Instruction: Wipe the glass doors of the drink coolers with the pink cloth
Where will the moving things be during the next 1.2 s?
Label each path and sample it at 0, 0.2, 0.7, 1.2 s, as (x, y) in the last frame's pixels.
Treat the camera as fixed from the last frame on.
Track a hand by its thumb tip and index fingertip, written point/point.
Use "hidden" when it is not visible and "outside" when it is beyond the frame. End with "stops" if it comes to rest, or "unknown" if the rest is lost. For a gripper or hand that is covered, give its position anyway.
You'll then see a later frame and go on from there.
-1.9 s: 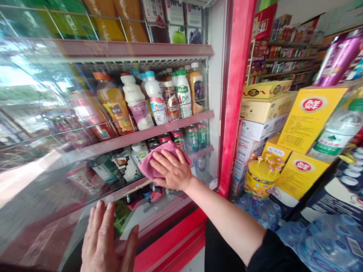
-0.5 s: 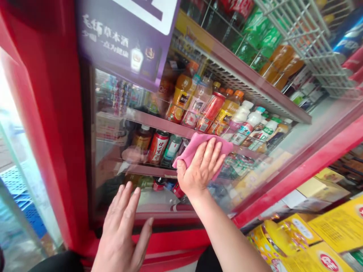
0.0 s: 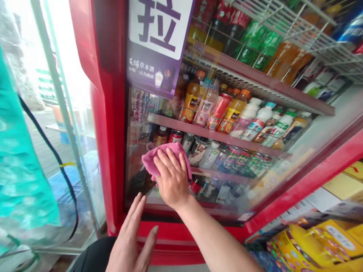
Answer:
pink cloth: (163, 160) (162, 194) outside outside
left hand: (153, 227)/(146, 198) (145, 236)/(142, 211) outside outside
right hand: (155, 173)/(152, 158) (171, 189)/(162, 179) outside outside

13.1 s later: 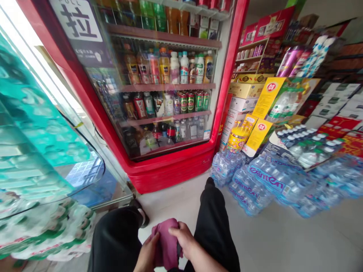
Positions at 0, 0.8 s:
right hand: (167, 225)/(171, 227) (174, 216)/(172, 222)

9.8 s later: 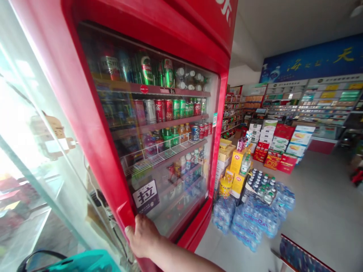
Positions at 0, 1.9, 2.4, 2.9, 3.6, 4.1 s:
pink cloth: hidden hidden hidden (240, 215) (240, 196) (243, 155)
red-framed glass cooler door: (170, 144) (307, 163) (306, 162) (273, 141) stops
right hand: (128, 229)/(133, 223) outside outside (283, 248)/(282, 257) (247, 194)/(248, 198) (251, 160)/(250, 158)

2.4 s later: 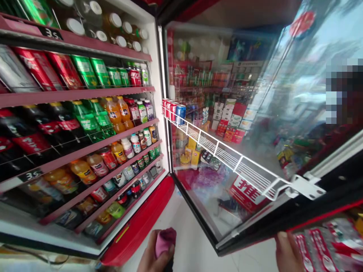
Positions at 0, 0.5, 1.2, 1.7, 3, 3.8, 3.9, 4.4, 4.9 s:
pink cloth: hidden (165, 194) (176, 174) (183, 134) (191, 81) (174, 69) (174, 69) (195, 68) (178, 66)
red-framed glass cooler door: (233, 136) (209, 118) stops
right hand: (278, 229)/(273, 220) (200, 210)/(202, 215) (183, 171)/(185, 174) (190, 138)/(190, 136) (191, 91)/(188, 81) (168, 80)/(165, 66) (168, 79)/(165, 65) (189, 80)/(189, 62) (171, 77)/(170, 62)

